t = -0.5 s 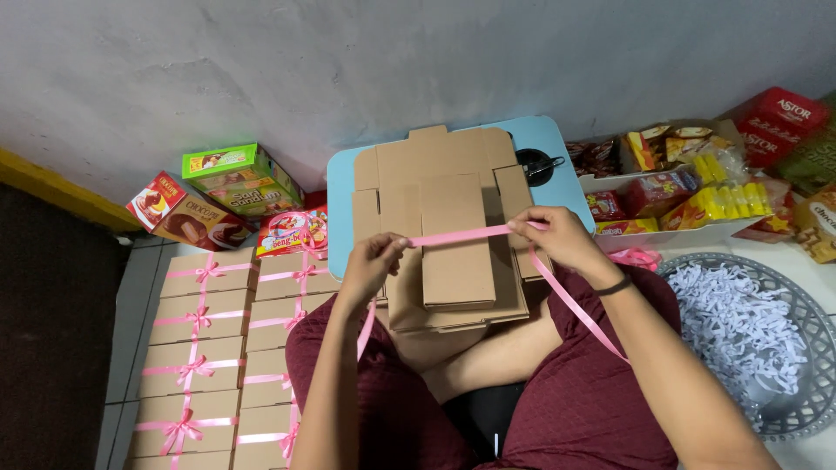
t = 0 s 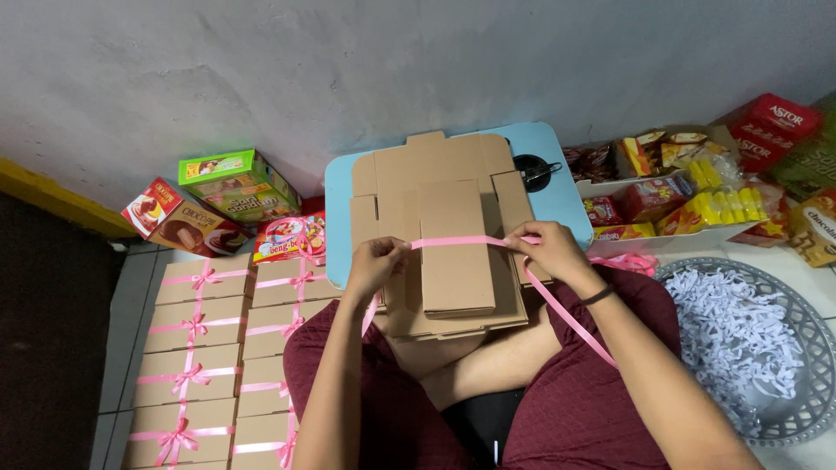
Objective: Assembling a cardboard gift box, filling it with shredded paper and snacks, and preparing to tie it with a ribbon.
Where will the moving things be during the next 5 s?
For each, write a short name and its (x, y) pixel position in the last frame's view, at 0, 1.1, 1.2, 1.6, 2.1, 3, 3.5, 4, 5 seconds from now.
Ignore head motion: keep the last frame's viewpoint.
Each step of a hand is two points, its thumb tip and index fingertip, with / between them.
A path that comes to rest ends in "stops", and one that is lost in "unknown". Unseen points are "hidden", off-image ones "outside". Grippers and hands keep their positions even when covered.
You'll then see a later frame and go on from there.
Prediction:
folded brown cardboard gift box: (455, 249) (456, 263) (457, 263) (453, 272) (457, 272) (442, 239) (443, 252) stops
long pink ribbon: (457, 240) (455, 261) (455, 260) (453, 269) (455, 269) (436, 223) (428, 246) (397, 198) (380, 228)
left hand: (406, 247)/(409, 252) (427, 271)/(428, 262) (423, 271)/(428, 265) (417, 274)/(430, 267) (431, 289)/(440, 277) (406, 203)/(427, 229) (441, 221)/(440, 230) (395, 170)/(403, 189) (305, 83)/(332, 90)
right hand: (508, 245)/(510, 241) (498, 253)/(490, 252) (494, 255)/(483, 256) (479, 264)/(470, 262) (487, 253)/(482, 245) (450, 288)/(459, 240) (472, 230)/(462, 211) (463, 169)/(461, 190) outside

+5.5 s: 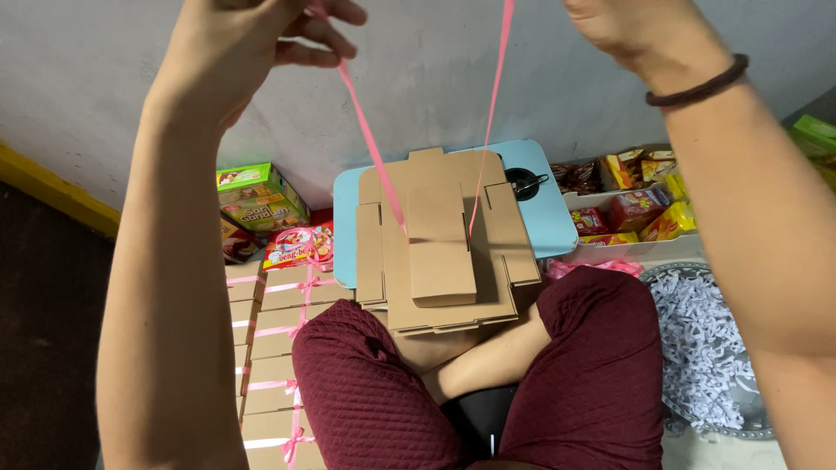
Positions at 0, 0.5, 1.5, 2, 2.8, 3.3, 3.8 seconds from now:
long pink ribbon: (391, 196) (399, 192) (408, 193) (408, 192) (441, 231) (444, 238) (446, 239)
left hand: outside/(326, 12) outside (267, 121)/(272, 108) outside (163, 239)/(159, 231) (328, 279)/(322, 270) (399, 261)/(399, 273)

